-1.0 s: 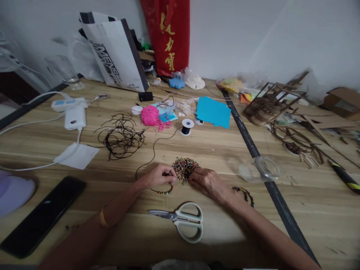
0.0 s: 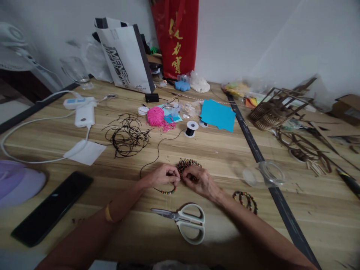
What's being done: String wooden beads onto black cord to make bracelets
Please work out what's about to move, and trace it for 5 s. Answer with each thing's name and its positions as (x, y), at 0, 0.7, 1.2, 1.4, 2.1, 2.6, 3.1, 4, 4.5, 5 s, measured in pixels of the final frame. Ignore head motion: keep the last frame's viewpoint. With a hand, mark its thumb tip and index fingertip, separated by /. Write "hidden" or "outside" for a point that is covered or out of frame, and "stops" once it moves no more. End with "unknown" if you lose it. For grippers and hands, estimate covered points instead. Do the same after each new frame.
right hand: (184, 178)/(183, 179) (184, 180)/(182, 180) (184, 180)/(182, 180) (183, 180)/(181, 180) (182, 181)/(180, 181) (182, 182)/(182, 182) (185, 180)/(183, 181) (187, 177)/(186, 179) (187, 185)/(185, 186) (186, 178)/(186, 179)

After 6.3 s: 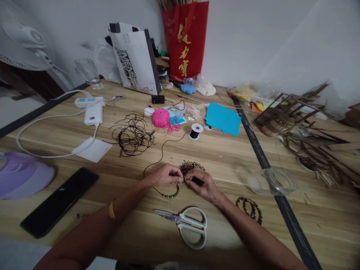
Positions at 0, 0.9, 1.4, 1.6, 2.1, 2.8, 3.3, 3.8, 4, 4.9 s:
right hand: (186, 181)/(185, 181) (186, 182)/(185, 182) (185, 182)/(184, 183) (185, 182)/(184, 182) (185, 182)/(182, 182) (187, 181)/(184, 181) (187, 182)/(184, 182) (191, 177)/(190, 181) (192, 181)/(192, 185) (190, 180)/(189, 182)

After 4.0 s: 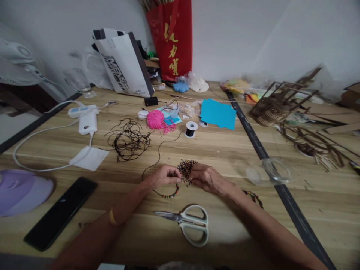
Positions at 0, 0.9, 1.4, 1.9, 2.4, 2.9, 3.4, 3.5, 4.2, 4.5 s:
right hand: (190, 180)/(191, 184) (188, 179)/(187, 181) (186, 179)/(185, 181) (184, 180)/(184, 181) stops

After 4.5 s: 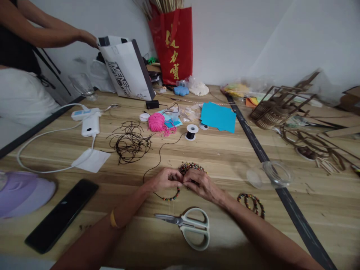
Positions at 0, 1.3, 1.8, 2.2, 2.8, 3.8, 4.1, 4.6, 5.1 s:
right hand: (184, 184)/(184, 186) (195, 183)/(198, 188) (193, 183)/(194, 187) (186, 179)/(186, 181) (185, 181)/(182, 181) (183, 183)/(182, 184) (184, 181)/(182, 183) (185, 180)/(184, 183) (186, 179)/(184, 183)

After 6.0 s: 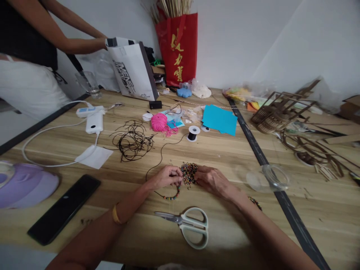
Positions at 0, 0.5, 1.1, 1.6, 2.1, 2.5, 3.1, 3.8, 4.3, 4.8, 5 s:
right hand: (197, 179)/(198, 184) (199, 180)/(200, 184) (202, 181)/(202, 186) (194, 182)/(196, 186) (189, 178)/(188, 179) (188, 179)/(187, 179) (188, 179)/(186, 179) (187, 181)/(185, 181) (186, 182)/(184, 183) (187, 181)/(186, 183) (187, 180)/(187, 182)

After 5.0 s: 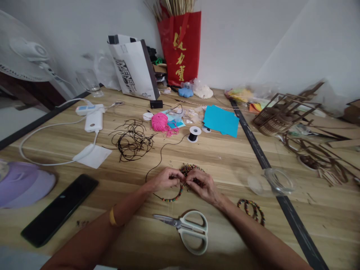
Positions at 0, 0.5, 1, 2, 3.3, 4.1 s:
right hand: (187, 183)/(187, 184) (187, 183)/(186, 185) (192, 176)/(190, 178) (186, 186)/(187, 189) (188, 182)/(185, 182) (187, 182)/(185, 183)

